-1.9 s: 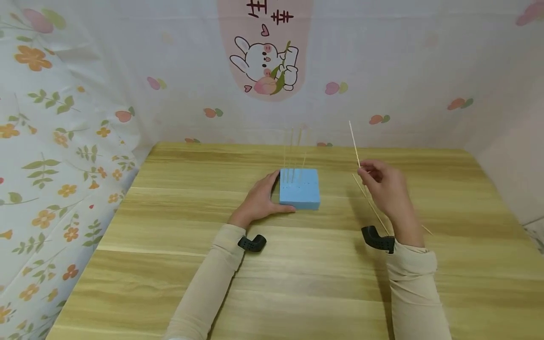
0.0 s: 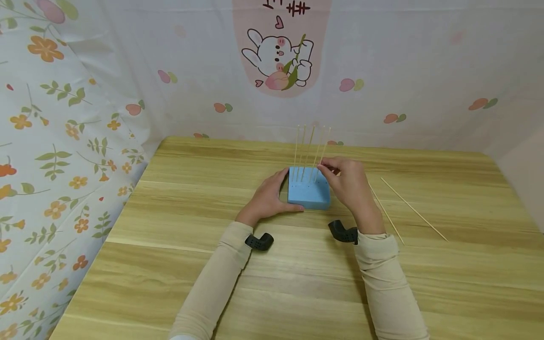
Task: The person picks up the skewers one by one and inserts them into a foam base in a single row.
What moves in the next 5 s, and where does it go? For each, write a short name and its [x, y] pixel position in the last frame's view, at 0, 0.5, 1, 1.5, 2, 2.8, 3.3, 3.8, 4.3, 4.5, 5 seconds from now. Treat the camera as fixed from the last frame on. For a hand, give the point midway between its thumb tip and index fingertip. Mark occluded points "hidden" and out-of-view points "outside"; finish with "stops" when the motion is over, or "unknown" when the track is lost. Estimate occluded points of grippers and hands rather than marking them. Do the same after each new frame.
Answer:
thin bamboo skewer: [383, 211] [383, 211] [383, 211] [383, 211] [383, 211] [385, 192] [362, 149] [337, 149] [331, 150] [329, 152] [328, 155]
right hand: [321, 167] [321, 167] [322, 167] [369, 177] [395, 205] [394, 199] [360, 158] [335, 156] [330, 160] stops

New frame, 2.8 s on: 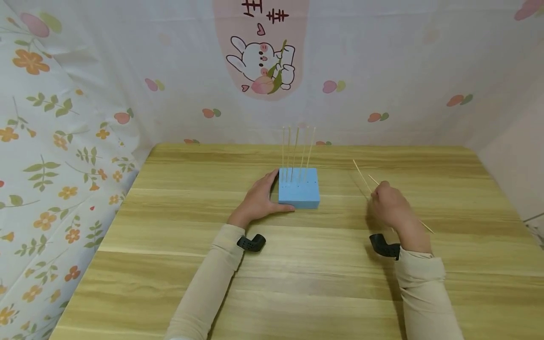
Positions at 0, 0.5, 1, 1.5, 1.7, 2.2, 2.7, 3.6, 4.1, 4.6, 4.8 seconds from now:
thin bamboo skewer: [370, 189] [344, 148] [321, 149] [316, 150] [315, 152] stops
thin bamboo skewer: [400, 202] [400, 202] [400, 202] [400, 202] [400, 202] [400, 202] [400, 202] [399, 204] [395, 188] [392, 171] [377, 150]
right hand: [380, 195] [344, 157] [320, 156] [316, 159] [314, 161] [314, 162] [320, 166] [408, 208] unknown

